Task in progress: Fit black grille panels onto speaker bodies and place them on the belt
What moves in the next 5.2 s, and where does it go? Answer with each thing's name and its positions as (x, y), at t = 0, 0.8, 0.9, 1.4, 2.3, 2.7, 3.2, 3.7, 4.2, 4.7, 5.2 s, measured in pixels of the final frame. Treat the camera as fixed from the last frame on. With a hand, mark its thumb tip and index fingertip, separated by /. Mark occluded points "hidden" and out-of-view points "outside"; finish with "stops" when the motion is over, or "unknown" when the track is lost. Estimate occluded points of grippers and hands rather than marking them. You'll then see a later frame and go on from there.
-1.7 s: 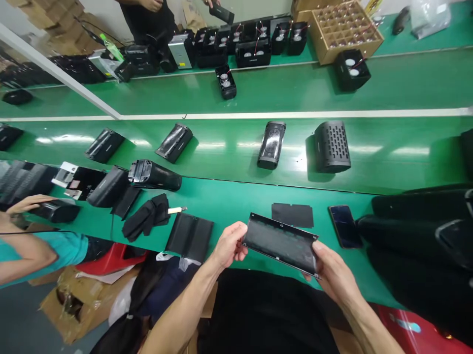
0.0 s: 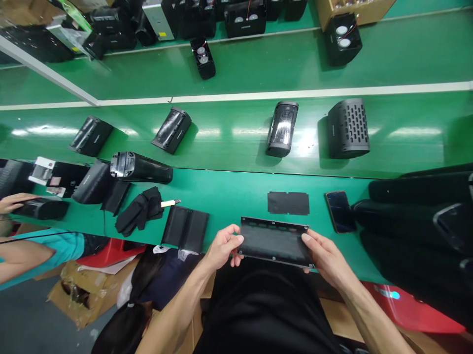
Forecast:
black perforated grille panel: (275, 243) (273, 239) (272, 239) (272, 239) (271, 238) (271, 238) (271, 239) (271, 238) (273, 237) (261, 232) (232, 202)
black speaker body: (282, 129) (282, 129) (282, 129) (282, 129) (282, 129) (282, 129) (282, 129) (282, 129) (282, 129) (282, 129) (299, 118)
left hand: (244, 236)/(239, 237) (244, 235)/(239, 235) (244, 236)/(239, 235) (244, 235)/(239, 235) (244, 233)/(239, 235) (243, 234)/(239, 235) (243, 237)/(239, 237) (243, 237)/(239, 236) (230, 219)/(241, 232) (259, 204)/(277, 235) (217, 189)/(248, 191)
right hand: (300, 235)/(299, 244) (295, 231)/(294, 240) (295, 231)/(294, 239) (294, 231)/(293, 239) (294, 230)/(293, 239) (291, 234)/(289, 237) (293, 234)/(294, 238) (293, 230)/(288, 234) (297, 226)/(289, 227) (305, 181)/(299, 188) (302, 133)/(313, 131)

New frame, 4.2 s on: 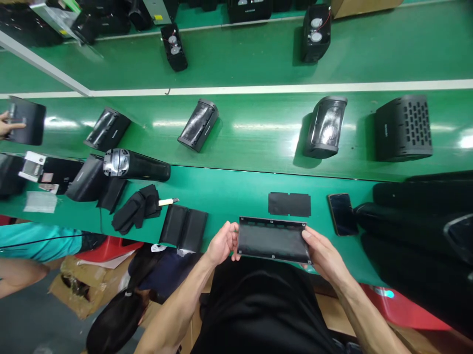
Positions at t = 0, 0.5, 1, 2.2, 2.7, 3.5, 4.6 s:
black perforated grille panel: (273, 240) (262, 231) (228, 197) (260, 227) (260, 219) (282, 325) (294, 325)
black speaker body: (325, 127) (325, 127) (308, 123) (249, 229) (254, 228) (285, 326) (300, 320)
left hand: (229, 220)/(241, 234) (260, 207)/(278, 239) (217, 189)/(249, 192) (236, 218)/(257, 197) (240, 215)/(252, 202) (247, 301)/(249, 251) (256, 303)/(257, 254)
right hand: (299, 230)/(290, 230) (309, 183)/(302, 190) (306, 131)/(318, 128) (260, 228)/(277, 185) (273, 250)/(308, 209) (319, 317)/(319, 271) (315, 313)/(319, 256)

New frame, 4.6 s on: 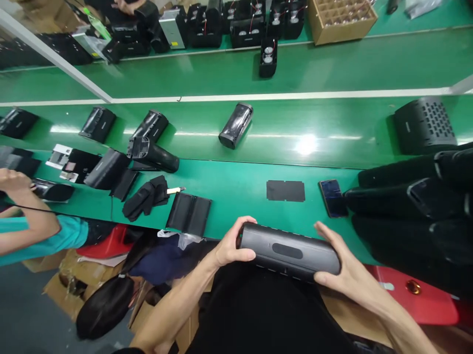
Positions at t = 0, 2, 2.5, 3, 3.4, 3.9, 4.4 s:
black perforated grille panel: (287, 269) (282, 192) (294, 170) (307, 147) (319, 122) stops
black speaker body: (289, 252) (282, 196) (292, 174) (304, 150) (315, 127) stops
black perforated grille panel: (199, 216) (199, 216) (199, 216) (199, 216) (221, 212) (263, 220) (263, 224)
black mesh liner sheet: hidden hidden hidden hidden (217, 210) (265, 224) (259, 223)
left hand: (254, 257)/(255, 225) (234, 198)/(241, 206) unknown
right hand: (307, 269)/(310, 226) (305, 199)/(299, 202) unknown

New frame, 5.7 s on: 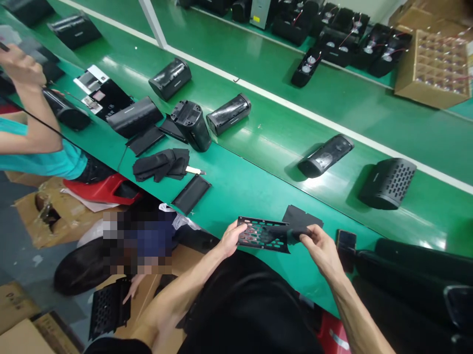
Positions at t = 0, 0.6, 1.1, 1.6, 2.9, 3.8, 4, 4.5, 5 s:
black perforated grille panel: (263, 235) (254, 242) (262, 246) (272, 245) (278, 244) stops
black mesh liner sheet: (290, 233) (259, 240) (262, 245) (269, 246) (271, 245) stops
left hand: (249, 224)/(249, 224) (238, 227)/(243, 229) (249, 236)/(249, 229) (254, 233)/(253, 225) (253, 237)/(255, 219) (251, 240)/(258, 220) (250, 239)/(258, 219) (248, 242)/(258, 221) (252, 235)/(258, 219)
right hand: (299, 234)/(304, 235) (271, 233)/(271, 233) (282, 241)/(285, 244) (287, 243)/(292, 248) (298, 244)/(296, 249) (301, 244)/(296, 245) (300, 242)/(294, 244) stops

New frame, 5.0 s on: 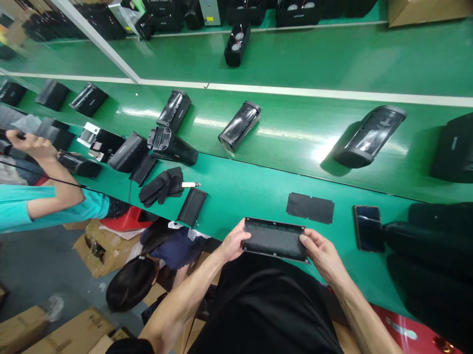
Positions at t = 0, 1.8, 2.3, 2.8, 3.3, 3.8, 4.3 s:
black perforated grille panel: (275, 240) (256, 203) (256, 202) (259, 204) (263, 226) (265, 239) (268, 229)
black speaker body: (370, 137) (370, 137) (345, 165) (327, 185) (287, 225) (282, 229) (280, 219)
black mesh liner sheet: (275, 241) (256, 203) (256, 202) (259, 204) hidden hidden hidden
left hand: (252, 236)/(258, 218) (228, 190)/(266, 185) (238, 185)/(269, 187) (236, 190)/(270, 191) (253, 207)/(290, 209) (256, 209)/(283, 206) (258, 204)/(269, 204)

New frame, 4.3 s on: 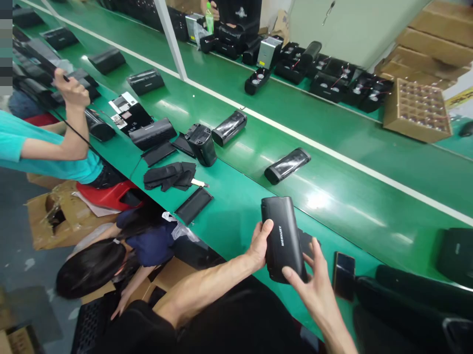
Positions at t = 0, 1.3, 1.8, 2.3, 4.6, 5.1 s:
black perforated grille panel: (269, 246) (275, 279) (292, 254) (276, 285) (317, 248) hidden
black speaker body: (283, 239) (277, 269) (291, 257) (283, 273) (314, 249) hidden
left hand: (268, 220)/(274, 223) (261, 243)/(254, 239) (261, 239)/(267, 253) (270, 255)/(270, 234) (265, 204)/(262, 205) (189, 195)/(187, 196)
right hand: (280, 261)/(308, 237) (300, 272)/(294, 272) (296, 269)/(291, 260) (296, 304)/(297, 259) (343, 262)/(331, 252) unknown

